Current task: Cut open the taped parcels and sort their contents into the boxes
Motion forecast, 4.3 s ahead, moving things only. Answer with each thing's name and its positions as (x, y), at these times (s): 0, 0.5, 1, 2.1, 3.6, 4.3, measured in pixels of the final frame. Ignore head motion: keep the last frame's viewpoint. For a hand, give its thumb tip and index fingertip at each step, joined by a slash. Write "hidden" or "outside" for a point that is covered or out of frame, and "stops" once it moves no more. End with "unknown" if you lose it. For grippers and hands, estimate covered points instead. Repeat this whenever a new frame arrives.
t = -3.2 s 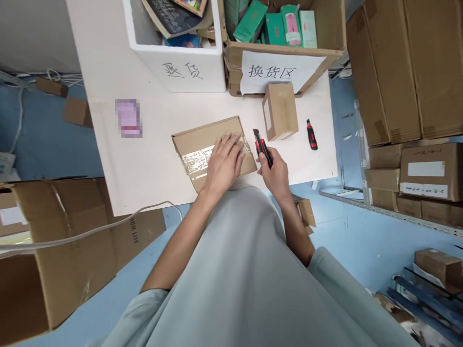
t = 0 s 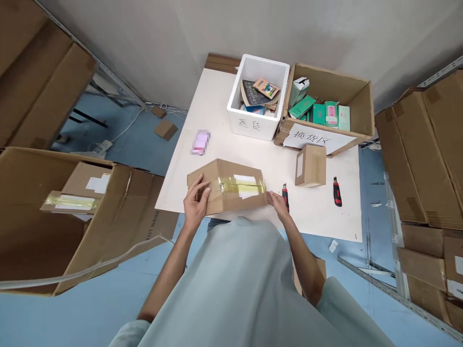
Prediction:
large taped cardboard box: (227, 187) (252, 178) (253, 177) (254, 181) (252, 177) (253, 177)
white foam wrapping sheet: hidden hidden hidden (268, 186) (266, 176) (263, 181)
left hand: (209, 188)/(210, 184) (222, 177)/(225, 178) (229, 183)/(225, 178) (230, 197)/(234, 195) (276, 192)/(271, 181) (254, 190)/(256, 184)
right hand: (270, 191)/(266, 194) (285, 185)/(283, 185) (281, 183)/(282, 186) (280, 181)/(279, 167) (281, 195)/(280, 190) (281, 196)/(276, 189)

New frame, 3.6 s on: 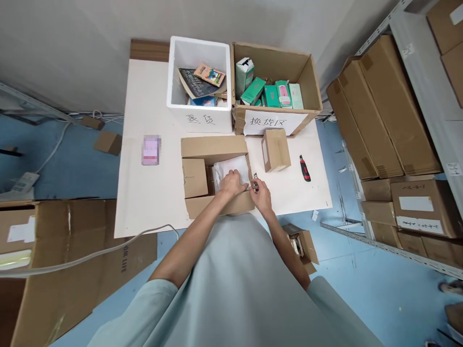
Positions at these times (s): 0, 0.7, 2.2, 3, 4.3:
large taped cardboard box: (217, 175) (218, 176) (199, 178) (198, 179) (196, 178)
white foam wrapping sheet: (231, 172) (231, 177) (208, 180) (206, 180) (210, 180)
left hand: (246, 184)/(238, 174) (224, 188)/(224, 181) (157, 194)/(160, 191) (159, 193)/(161, 191) (197, 187)/(201, 185)
right hand: (250, 187)/(248, 182) (251, 188)/(246, 182) (219, 181)/(219, 182) (230, 186)/(235, 178) (233, 187)/(233, 178)

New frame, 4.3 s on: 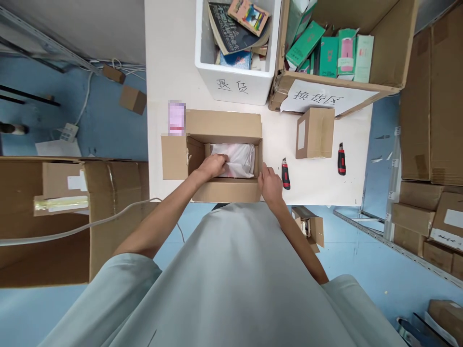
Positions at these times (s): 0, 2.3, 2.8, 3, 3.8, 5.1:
large taped cardboard box: (223, 157) (217, 157) (217, 157) (217, 157) (217, 148) (207, 127)
white foam wrapping sheet: (236, 160) (296, 138) (297, 188) (293, 185) (282, 189) (282, 189)
white and pink book: hidden (281, 133) (293, 181) (289, 179) (283, 179) (283, 179)
left hand: (223, 166)/(227, 163) (285, 172)/(291, 158) (287, 198)/(292, 194) (284, 198)/(289, 194) (185, 169)/(184, 160) (278, 200)/(283, 176)
right hand: (262, 173)/(262, 163) (295, 175)/(298, 164) (298, 197)/(293, 192) unknown

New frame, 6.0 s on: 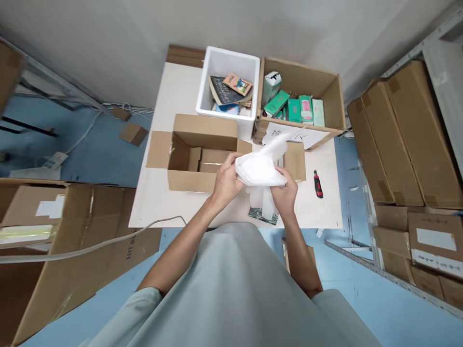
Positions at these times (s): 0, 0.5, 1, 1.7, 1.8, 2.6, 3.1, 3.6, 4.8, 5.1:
white foam wrapping sheet: (260, 168) (204, 150) stops
white and pink book: (263, 205) (263, 205) (263, 205) (267, 200) (267, 200) (258, 157) (246, 141) (224, 150) (230, 148) (231, 140)
left hand: (250, 172)/(251, 163) (199, 168)/(198, 166) (221, 179)/(224, 172) (262, 208)/(254, 205) (262, 206)/(255, 204) (235, 170)/(241, 166) (247, 181)/(253, 169) (168, 160)/(194, 155) (190, 149)/(200, 140) (193, 149)/(195, 140)
right hand: (267, 178)/(267, 169) (203, 147)/(199, 145) (237, 165)/(236, 159) (276, 209)/(275, 207) (276, 208)/(274, 207) (283, 169)/(282, 162) (233, 153)/(246, 142) (232, 151)/(235, 141) (242, 150)/(239, 141) (244, 146)/(242, 140)

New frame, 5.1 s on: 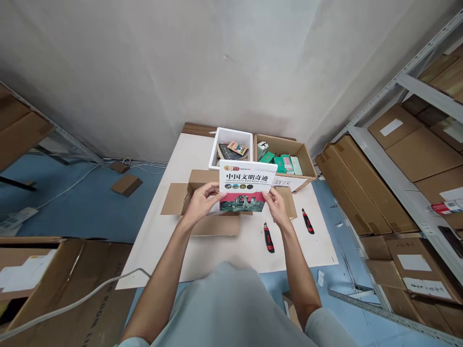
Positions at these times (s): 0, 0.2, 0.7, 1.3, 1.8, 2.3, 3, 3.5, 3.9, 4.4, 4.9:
large taped cardboard box: (206, 205) (206, 205) (206, 205) (206, 205) (206, 205) (206, 205) (213, 204) (214, 204) (216, 203) (230, 227) (231, 233)
white and pink book: (245, 187) (245, 196) (248, 187) (247, 189) (244, 188) (229, 235) (233, 154) stops
left hand: (229, 194)/(225, 189) (227, 192)/(222, 194) (227, 189)/(212, 192) (228, 191)/(222, 190) (219, 187)/(220, 193) (214, 224)/(212, 222) (189, 180)/(189, 174) (167, 202)/(162, 203) (195, 204)/(190, 201) (202, 224)/(198, 221) (206, 222)/(204, 220)
right hand: (262, 190)/(257, 187) (260, 196)/(259, 193) (265, 191)/(268, 186) (266, 194)/(266, 193) (268, 190)/(262, 201) (245, 234)/(244, 227) (253, 193)/(254, 195) (256, 202)/(253, 205) (235, 206)/(239, 203) (251, 228)/(255, 228) (250, 232)/(253, 229)

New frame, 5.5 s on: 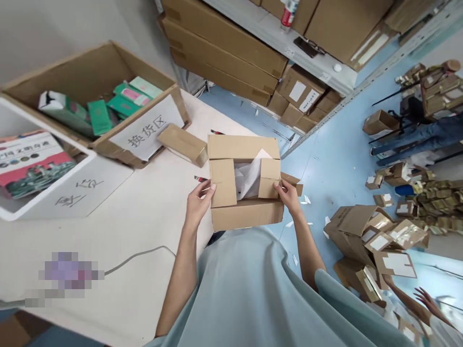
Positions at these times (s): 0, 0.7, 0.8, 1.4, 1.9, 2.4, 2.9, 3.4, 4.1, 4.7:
large taped cardboard box: (245, 182) (296, 182) (289, 182) stops
small cardboard parcel with white label: (184, 145) (184, 145) (184, 145) (184, 145) (185, 146) (154, 205) (185, 222) (179, 218) (176, 214) (177, 214)
left hand: (216, 184)/(213, 181) (290, 167)/(288, 164) (286, 169)/(284, 167) (230, 183)/(228, 184) (178, 223)/(178, 218) (158, 240)/(136, 241) (186, 246)/(167, 243) (165, 241)/(163, 239) (180, 242)/(175, 238) (165, 240)/(161, 240)
right hand: (274, 182)/(271, 178) (327, 179)/(327, 182) (320, 179)/(317, 181) (246, 168)/(244, 166) (191, 161)/(195, 145) (184, 207)/(170, 193) (203, 215)/(196, 192) (195, 205)/(194, 199) (201, 205)/(200, 202) (191, 198)/(195, 192)

